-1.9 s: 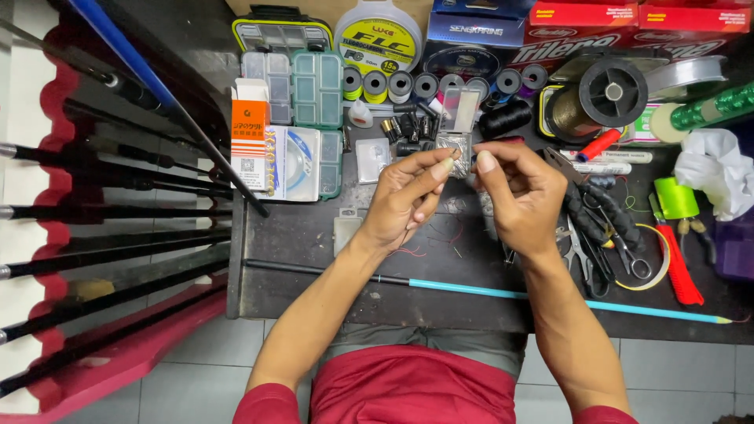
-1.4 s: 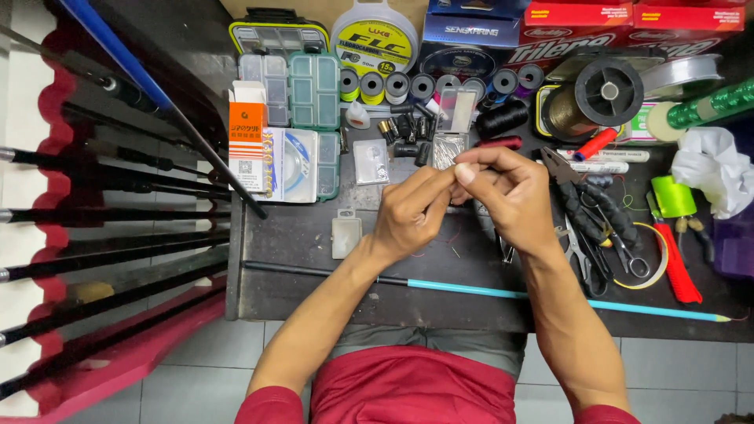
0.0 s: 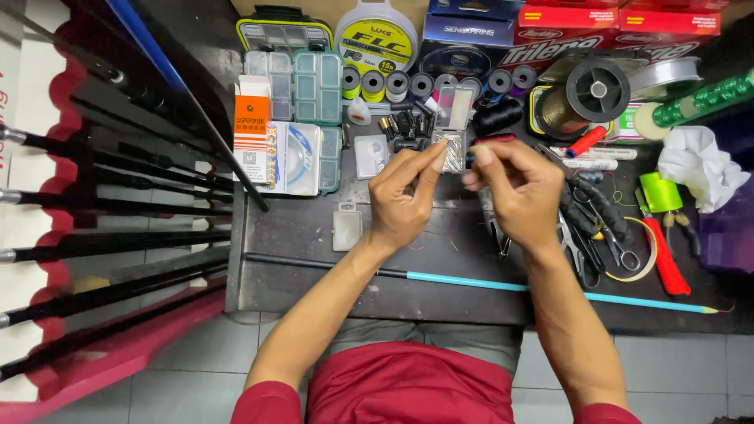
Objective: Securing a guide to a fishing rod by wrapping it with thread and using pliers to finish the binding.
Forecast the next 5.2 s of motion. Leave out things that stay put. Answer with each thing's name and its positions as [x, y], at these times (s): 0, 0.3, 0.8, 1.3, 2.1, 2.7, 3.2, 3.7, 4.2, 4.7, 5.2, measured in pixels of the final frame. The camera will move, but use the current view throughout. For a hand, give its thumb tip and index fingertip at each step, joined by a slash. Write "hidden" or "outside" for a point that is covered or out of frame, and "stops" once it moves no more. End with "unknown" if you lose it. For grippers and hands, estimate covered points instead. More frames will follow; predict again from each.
rusty pliers with black wrapped handles: [577, 191] [577, 191] [570, 191] [582, 198] [528, 285] [523, 287] [537, 283] [529, 301] [529, 309] [531, 297] [530, 301]
tiny metal guide fitting: [448, 141] [451, 142] [447, 168] [433, 214] [465, 265] [462, 264] [477, 264] [475, 273] stops
left hand: [437, 158]/[446, 141] [445, 167]/[446, 145] [441, 192]/[447, 171] [429, 234]/[429, 214] [447, 278]/[453, 263] [448, 281]/[455, 267] [455, 267]/[472, 268] [459, 276]/[467, 283] [454, 276]/[471, 286] [454, 276]/[463, 283] [458, 278]/[462, 281]
right hand: [479, 149]/[471, 151] [557, 182]/[572, 165] [551, 204]/[587, 173] [587, 206]/[588, 187] [510, 303]/[547, 307] [509, 308]/[548, 310] [557, 285]/[599, 322] [511, 318]/[533, 320] [509, 322]/[542, 328] [516, 302]/[570, 326] [512, 319]/[544, 324]

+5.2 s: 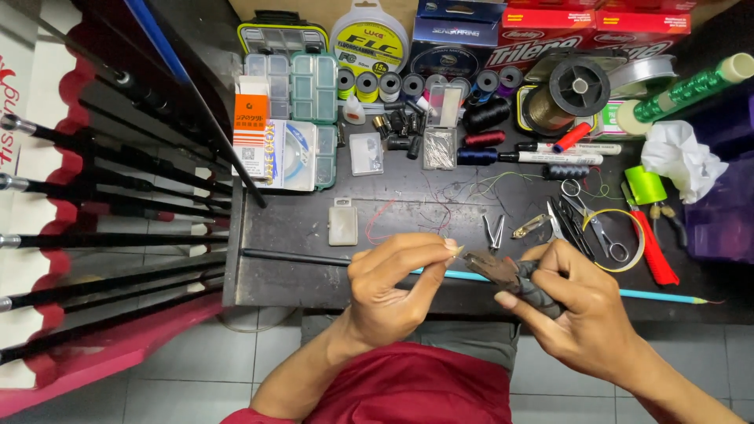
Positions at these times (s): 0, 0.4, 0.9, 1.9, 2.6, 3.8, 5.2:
rusty pliers with black wrapped handles: [518, 279] [516, 285] [521, 279] [534, 265] [491, 268] [476, 273] [499, 281]
small translucent plastic case: [343, 224] [343, 224] [343, 224] [343, 224] [358, 224] [412, 230] [346, 218]
long thin metal needle: hidden hidden hidden [482, 227] [456, 239] stops
tiny metal guide fitting: [462, 254] [463, 254] [472, 249] [496, 237] [444, 243] hidden [464, 246]
left hand: [447, 251]/[450, 251] [450, 251]/[459, 254] [458, 243]/[467, 245] [474, 236]/[460, 229] [379, 227]/[366, 195] [424, 222]/[414, 215] [458, 246]/[459, 235]
right hand: [502, 298]/[533, 302] [498, 300]/[527, 309] [531, 291]/[507, 274] [541, 267]/[522, 265] [487, 264]/[483, 274] [458, 272]/[473, 275] [479, 289]/[522, 310]

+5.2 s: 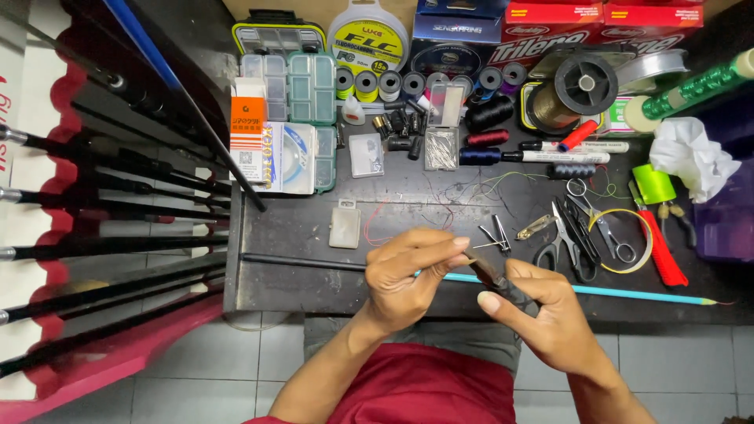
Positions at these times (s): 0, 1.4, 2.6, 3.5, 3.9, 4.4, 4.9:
rusty pliers with black wrapped handles: [504, 289] [524, 281] [523, 276] [538, 277] [537, 281] [549, 266] [569, 181]
left hand: [462, 256]/[463, 245] [463, 262]/[461, 257] [461, 259]/[461, 256] [410, 198]/[411, 197] [393, 193]/[389, 196] [388, 186]/[388, 181] [469, 264]/[473, 251]
right hand: [483, 297]/[528, 319] [504, 278]/[543, 299] [505, 271]/[546, 302] [514, 274]/[555, 307] [513, 282]/[543, 298] [528, 271]/[552, 279] [559, 197]/[579, 190]

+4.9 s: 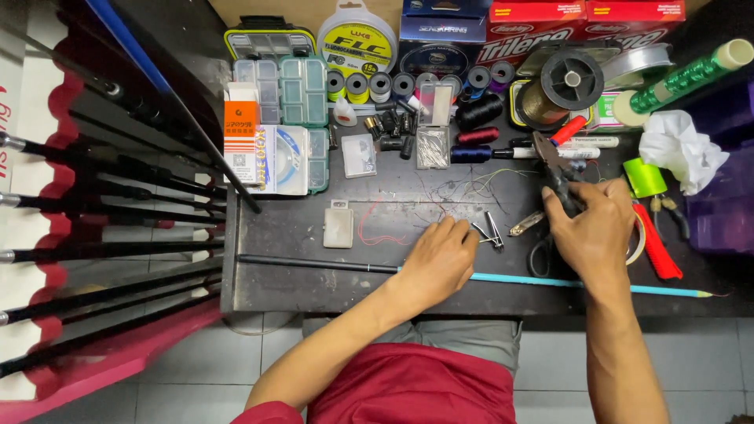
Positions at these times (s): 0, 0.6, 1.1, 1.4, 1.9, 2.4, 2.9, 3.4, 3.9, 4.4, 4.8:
long thin metal needle: [457, 234] [467, 217] [394, 122] [392, 117] [397, 124] [407, 127] [413, 134] [422, 143] hidden hidden hidden
left hand: [462, 261]/[465, 247] [450, 226]/[468, 211] [398, 130]/[406, 123] [394, 129]/[400, 116] [400, 138]/[405, 129] [408, 144]/[412, 132] [412, 150]/[414, 133] [421, 156]/[424, 141] stops
right hand: [548, 193]/[569, 185] [536, 170]/[538, 165] [440, 156]/[433, 146] [434, 156]/[430, 143] [441, 148]/[432, 135] [444, 147]/[437, 132] [440, 138]/[435, 125] [439, 139]/[444, 129] [437, 145]/[446, 136] [438, 144]/[449, 136] [456, 135]/[457, 132]

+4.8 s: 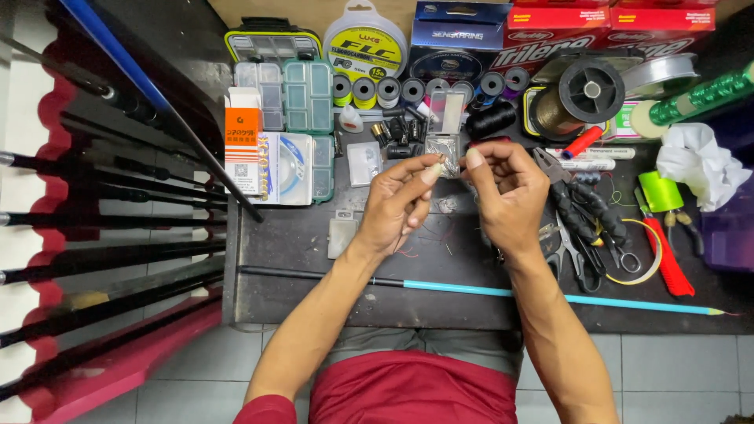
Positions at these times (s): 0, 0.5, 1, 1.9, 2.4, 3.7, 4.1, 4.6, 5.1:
rusty pliers with black wrapped handles: [571, 196] [571, 196] [571, 196] [571, 196] [575, 196] [523, 310] [526, 308] [525, 299] [522, 322]
tiny metal guide fitting: [445, 164] [450, 167] [452, 168] [428, 152] [408, 167] [460, 288] [461, 289] [458, 280] [459, 291]
left hand: [432, 173]/[440, 158] [438, 181]/[443, 161] [434, 184]/[452, 170] [420, 172]/[427, 154] [405, 190]/[404, 169] [443, 297]/[451, 294] [437, 297]/[450, 295] [447, 283]/[451, 283] [442, 289]/[451, 300]
right hand: [472, 153]/[474, 149] [455, 169]/[449, 156] [456, 173]/[450, 167] [537, 178]/[542, 174] [568, 207]/[599, 182] [505, 330]/[550, 332] [532, 311]/[579, 333] [560, 295]/[589, 341] [504, 341]/[535, 350]

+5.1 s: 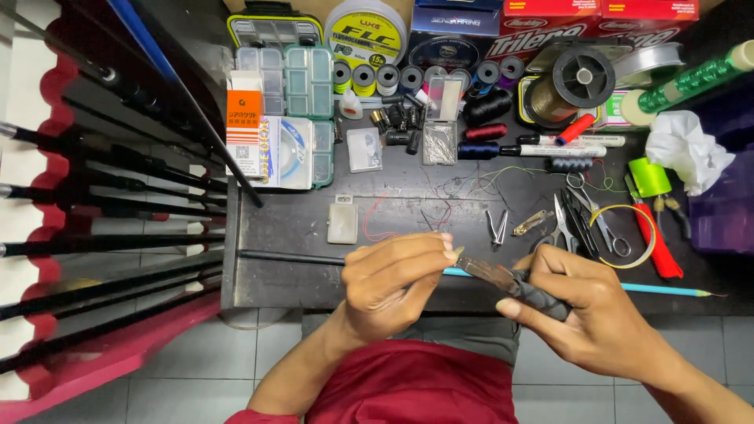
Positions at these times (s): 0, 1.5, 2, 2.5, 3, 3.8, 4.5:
rusty pliers with black wrapped handles: [518, 287] [519, 286] [522, 286] [529, 283] [544, 274] [523, 259] [485, 279]
small translucent plastic case: [342, 221] [342, 221] [342, 221] [342, 221] [342, 221] [349, 220] [413, 251]
tiny metal guide fitting: [458, 256] [462, 252] [470, 254] [477, 251] [497, 246] [478, 232] [424, 263]
left hand: [442, 251]/[452, 258] [451, 251]/[458, 254] [456, 251]/[467, 254] [463, 249]/[474, 252] [471, 242]/[486, 236] [371, 220]/[340, 197] [411, 225]/[450, 214]
right hand: [502, 305]/[531, 314] [500, 300]/[535, 309] [503, 297]/[531, 308] [517, 299]/[533, 268] [549, 280]/[529, 270] [523, 260]/[509, 261] [476, 281]/[475, 280]

